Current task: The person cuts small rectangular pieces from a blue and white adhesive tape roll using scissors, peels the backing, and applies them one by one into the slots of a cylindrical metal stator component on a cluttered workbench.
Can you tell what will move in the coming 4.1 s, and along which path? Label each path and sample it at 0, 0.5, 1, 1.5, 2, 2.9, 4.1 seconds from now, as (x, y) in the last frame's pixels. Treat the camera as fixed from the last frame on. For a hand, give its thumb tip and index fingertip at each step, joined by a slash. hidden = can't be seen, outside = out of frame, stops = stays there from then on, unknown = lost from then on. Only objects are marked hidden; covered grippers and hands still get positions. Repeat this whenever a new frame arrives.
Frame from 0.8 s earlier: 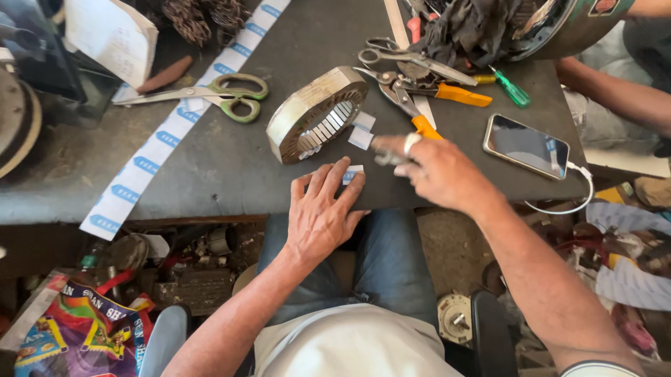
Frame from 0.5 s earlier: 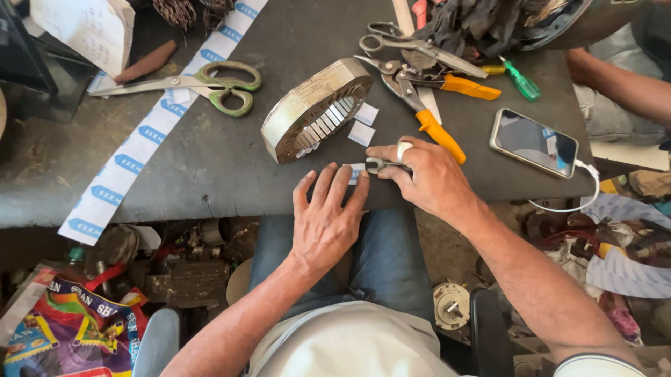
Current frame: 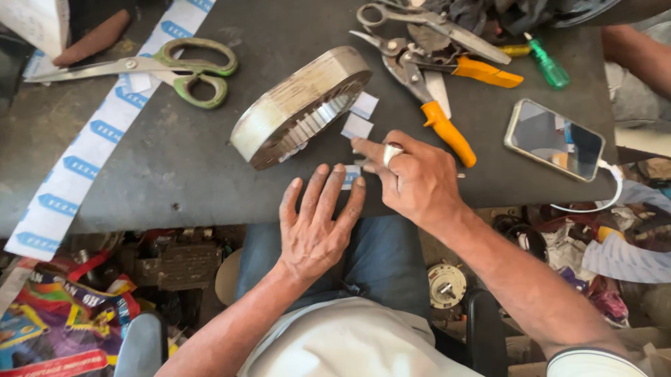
small metal wrench: (377, 162) (372, 177) (384, 164) (423, 149) (398, 158) (379, 181) (448, 170)
small blue and white tape piece: (350, 177) (352, 174) (350, 185) (375, 188) (358, 168) (358, 177) (407, 136)
small white tape piece: (356, 128) (356, 128) (356, 128) (356, 128) (356, 128) (356, 128) (368, 196)
left hand: (342, 208)/(360, 182) (345, 210)/(348, 186) (353, 205)/(348, 195) (356, 204)/(381, 185) (347, 199)/(373, 174) (358, 204)/(361, 188) (361, 243)/(371, 228)
right hand: (374, 163)/(358, 141) (377, 180)/(353, 164) (385, 170)/(378, 142) (416, 159)/(422, 129) (392, 167)/(387, 141) (385, 184)/(374, 164) (436, 180)/(447, 151)

